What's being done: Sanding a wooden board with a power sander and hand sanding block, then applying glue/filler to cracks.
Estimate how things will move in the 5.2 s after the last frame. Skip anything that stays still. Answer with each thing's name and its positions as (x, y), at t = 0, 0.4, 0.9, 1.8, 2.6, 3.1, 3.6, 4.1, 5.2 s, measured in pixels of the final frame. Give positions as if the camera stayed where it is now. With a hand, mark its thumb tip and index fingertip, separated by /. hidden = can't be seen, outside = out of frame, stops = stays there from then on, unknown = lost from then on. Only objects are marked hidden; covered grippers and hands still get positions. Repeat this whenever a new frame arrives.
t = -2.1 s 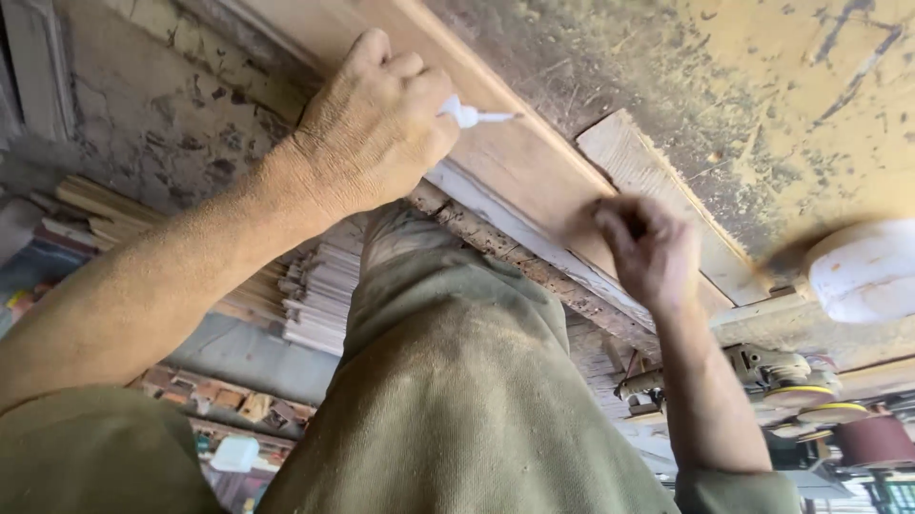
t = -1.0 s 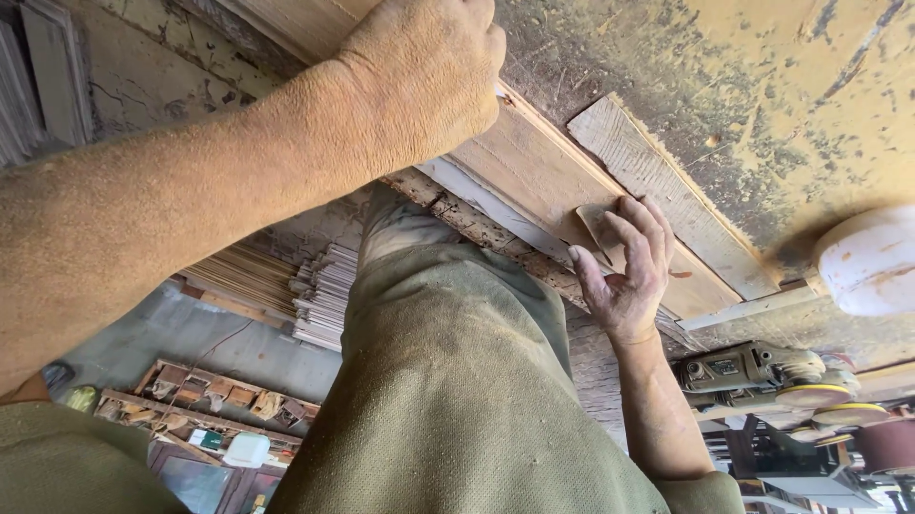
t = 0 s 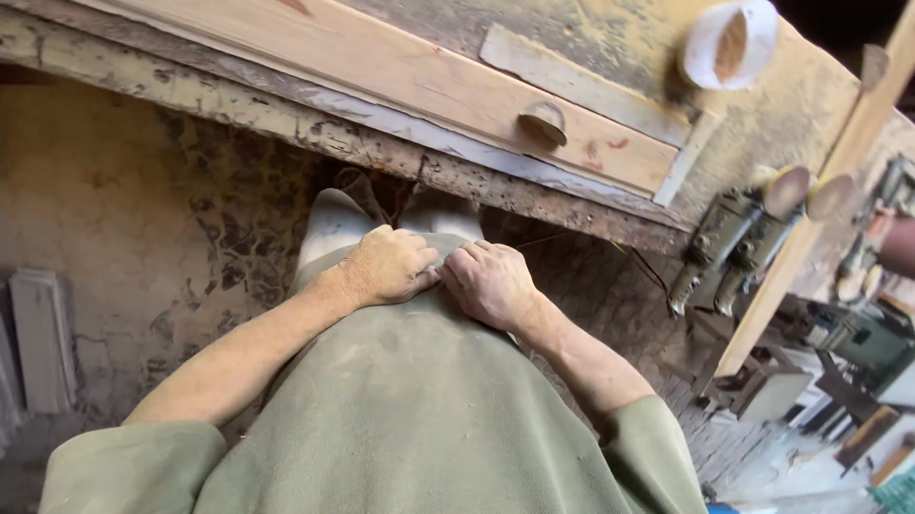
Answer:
small white glue bottle: (432, 268) (377, 244) (365, 219) (373, 236) (369, 244) (403, 253) (383, 240) (348, 214) (365, 261)
round folded sandpaper disc: (543, 123) (543, 123) (543, 123) (543, 123) (543, 123) (500, 123) (421, 77) (436, 76) (560, 152)
left hand: (438, 273)/(420, 261) (394, 247)/(374, 249) (394, 218)/(379, 217) (390, 225)/(376, 249) (385, 230)/(374, 261) (420, 249)/(409, 267) (400, 231)/(388, 259) (364, 201)/(348, 233) (381, 264)/(373, 263)
right hand: (444, 270)/(459, 269) (537, 262)/(532, 234) (574, 77)/(592, 58) (466, 64)/(465, 61) (367, 154)/(358, 74) (495, 142)/(506, 139) (413, 89)/(397, 76) (415, 97)/(383, 76) (533, 149)/(544, 125)

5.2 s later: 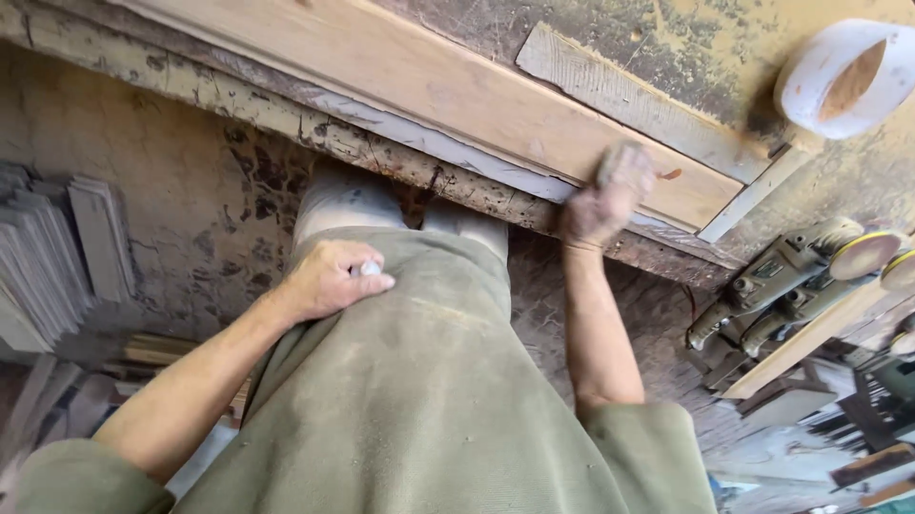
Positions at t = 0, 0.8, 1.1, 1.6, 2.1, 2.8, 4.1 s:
small white glue bottle: (367, 268) (496, 229) (569, 205) (647, 195) (642, 196) (672, 199) (563, 156)
round folded sandpaper disc: (623, 168) (705, 199) (579, 157) (705, 193) (700, 189) (697, 188) (702, 161)
left hand: (384, 276)/(377, 270) (503, 245)/(502, 236) (580, 219)/(575, 192) (659, 208)/(630, 211) (650, 205)/(628, 217) (680, 206)/(657, 213) (572, 159)/(550, 181)
right hand: (591, 163)/(612, 139) (694, 197)/(692, 184) (595, 177)/(614, 150) (712, 201)/(735, 183) (710, 201)/(734, 180) (710, 201)/(733, 180) (712, 162)/(709, 146)

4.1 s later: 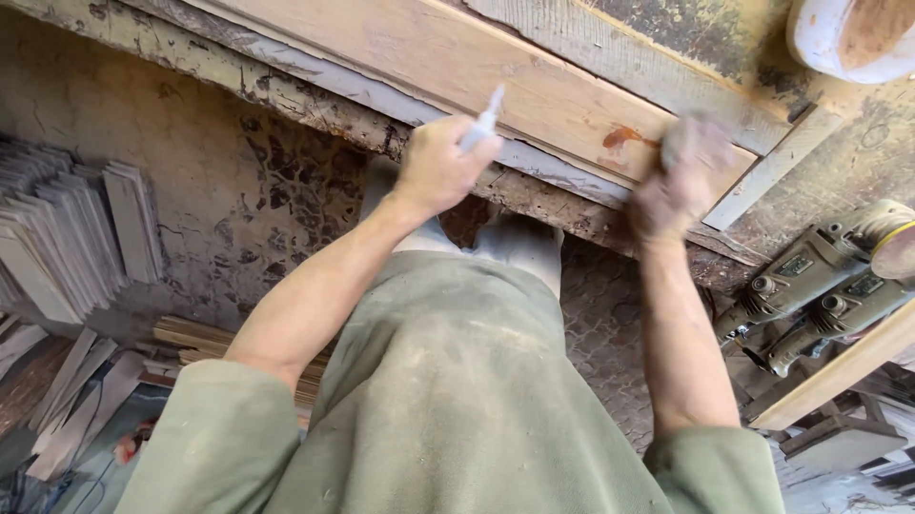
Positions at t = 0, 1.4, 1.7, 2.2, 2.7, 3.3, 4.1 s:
small white glue bottle: (479, 131) (608, 202) (548, 194) (361, 129) (229, 126) (494, 211) (839, 388)
round folded sandpaper disc: (692, 144) (760, 191) (808, 228) (804, 296) stops
left hand: (489, 134)/(469, 161) (612, 215)/(594, 212) (558, 206)/(535, 205) (379, 141)/(369, 149) (269, 162)/(255, 169) (507, 241)/(506, 201) (615, 340)/(625, 311)
right hand: (674, 135)/(664, 114) (716, 187)/(755, 163) (773, 201)/(799, 194) (481, 150)/(499, 94) (433, 101)/(437, 68) (465, 255)/(503, 188) (837, 381)/(845, 382)

